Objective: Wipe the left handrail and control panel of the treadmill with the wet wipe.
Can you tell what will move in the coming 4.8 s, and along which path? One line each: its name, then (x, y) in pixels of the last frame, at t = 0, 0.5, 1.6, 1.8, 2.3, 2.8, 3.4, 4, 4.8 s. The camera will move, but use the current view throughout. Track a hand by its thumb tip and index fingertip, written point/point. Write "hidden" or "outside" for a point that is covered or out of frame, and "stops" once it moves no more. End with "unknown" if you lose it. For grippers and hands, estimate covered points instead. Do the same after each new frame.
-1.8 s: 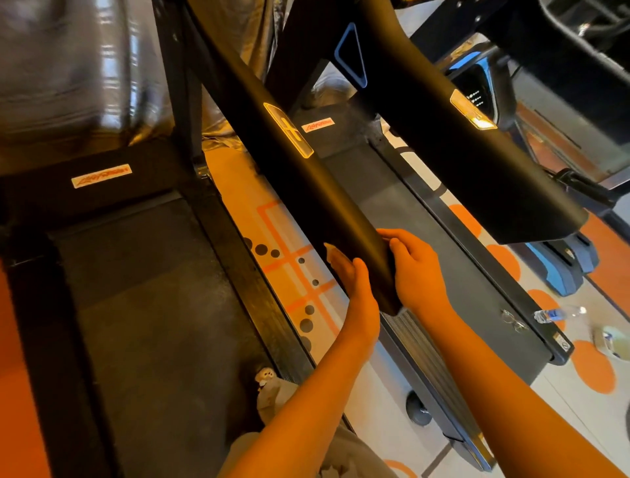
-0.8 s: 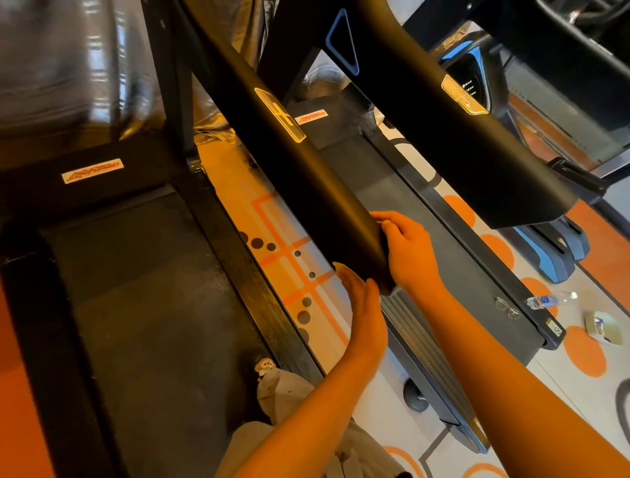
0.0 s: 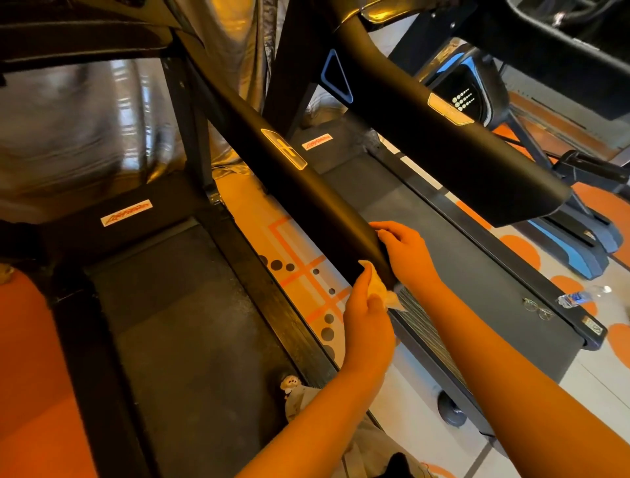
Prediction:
white wet wipe: (380, 288) (276, 232) outside outside outside outside outside outside outside
left hand: (373, 290)/(366, 267) (260, 229)/(267, 215) outside outside outside outside outside outside outside
right hand: (384, 226)/(369, 222) (284, 199)/(272, 214) outside outside outside outside outside outside outside

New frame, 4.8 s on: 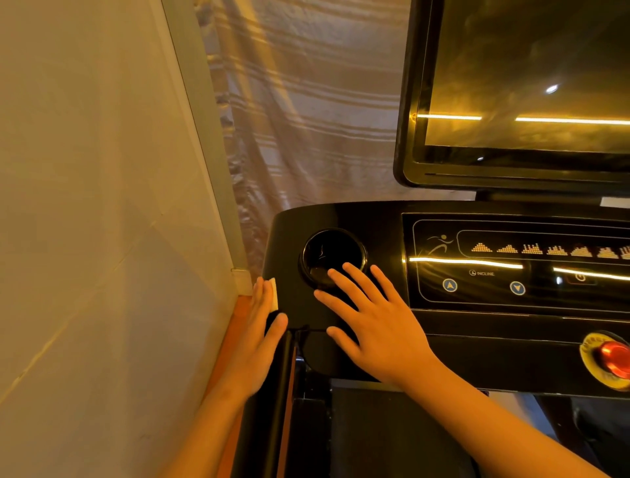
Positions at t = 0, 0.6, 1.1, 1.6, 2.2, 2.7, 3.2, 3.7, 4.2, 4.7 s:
white wet wipe: (273, 295) (269, 292) (259, 277) (264, 244) (271, 223) (278, 222) (272, 218) (287, 212) (281, 216) (297, 228)
left hand: (284, 314)/(266, 277) (281, 313)/(262, 278) (270, 285)/(267, 267) (271, 246)/(272, 238) (282, 221)/(271, 212) (285, 227)/(275, 213) (281, 220)/(273, 208) (294, 220)/(285, 201) (276, 229)/(278, 205) (297, 241)/(295, 213)

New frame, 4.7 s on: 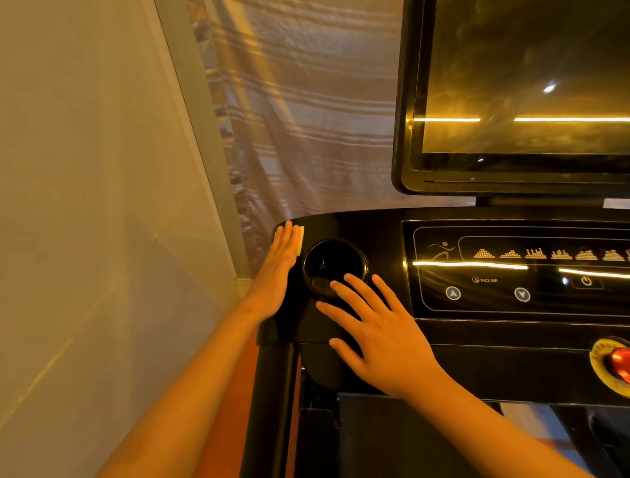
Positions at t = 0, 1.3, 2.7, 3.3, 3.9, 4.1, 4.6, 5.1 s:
white wet wipe: (297, 239) (274, 277) (292, 317) (321, 365) (365, 352) (340, 352) (310, 334) (361, 330)
left hand: (297, 253)/(295, 224) (273, 290)/(273, 262) (310, 338)/(288, 297) (354, 400)/(322, 340) (419, 410)/(401, 345) (375, 396)/(349, 336) (342, 350)/(313, 308) (424, 380)/(371, 314)
right hand: (329, 337)/(321, 301) (331, 337)/(322, 299) (397, 349)/(390, 311) (408, 350)/(402, 313) (413, 349)/(404, 314) (415, 348)/(404, 313) (411, 348)/(402, 313) (410, 351)/(403, 312)

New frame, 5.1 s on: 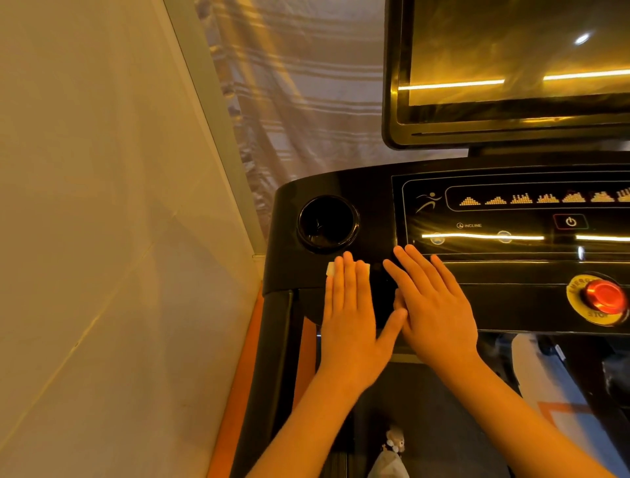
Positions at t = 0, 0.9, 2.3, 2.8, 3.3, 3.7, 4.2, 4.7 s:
white wet wipe: (348, 271) (294, 249) (326, 170) (337, 182) (362, 193) (353, 192) (323, 180) (339, 176)
left hand: (401, 309)/(359, 258) (336, 285)/(302, 242) (323, 182)/(327, 165) (336, 186)/(347, 190) (366, 217)/(374, 192) (335, 214)/(322, 189) (330, 219)/(317, 191) (330, 217)/(318, 192)
right hand: (395, 291)/(392, 259) (397, 290)/(390, 260) (390, 287)/(388, 260) (390, 289)/(388, 262) (379, 233)/(373, 202) (351, 216)/(345, 184) (321, 200)/(317, 171) (336, 203)/(330, 169)

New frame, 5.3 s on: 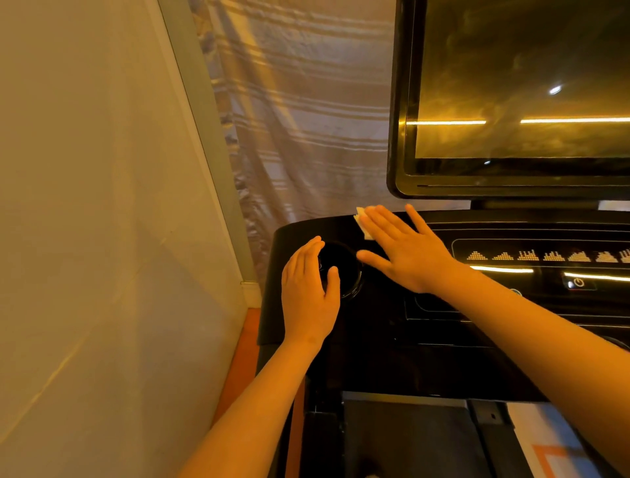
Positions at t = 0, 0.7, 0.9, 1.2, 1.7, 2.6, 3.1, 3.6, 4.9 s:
white wet wipe: (365, 222) (397, 243) (369, 288) (375, 295) (347, 346) (448, 356) (326, 350) (519, 363) (444, 257)
left hand: (330, 264)/(321, 239) (332, 265)/(321, 238) (334, 267)/(325, 236) (334, 268)/(326, 233) (333, 265)/(329, 232) (340, 273)/(329, 233) stops
right hand: (363, 251)/(360, 208) (379, 282)/(386, 227) (345, 344)/(361, 280) (361, 338)/(372, 292) (332, 409)/(344, 347) (421, 401)/(442, 346) (320, 413)/(324, 354) (492, 405)/(508, 351) (422, 291)/(440, 243)

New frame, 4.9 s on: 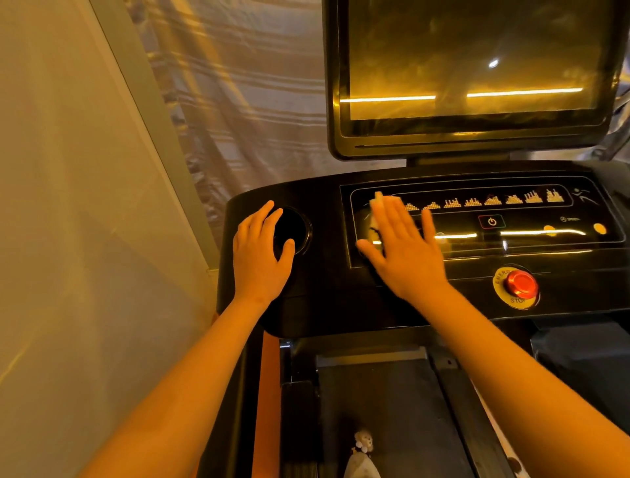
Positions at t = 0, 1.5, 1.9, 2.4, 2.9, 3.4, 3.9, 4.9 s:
white wet wipe: (379, 209) (451, 172) (389, 188) (466, 195) (448, 224) (396, 258) (394, 294) (526, 312)
left hand: (288, 238)/(279, 209) (297, 238)/(280, 216) (314, 238)/(308, 208) (342, 252)/(334, 230) (341, 257)/(336, 237) (341, 256)/(336, 238) (340, 254)/(335, 238) (482, 283)/(482, 256)
right hand: (361, 241)/(377, 198) (430, 193)/(450, 159) (360, 221)/(382, 179) (428, 223)/(456, 185) (425, 256)/(444, 214) (383, 291)/(398, 244) (364, 336)/(389, 287) (485, 334)/(522, 300)

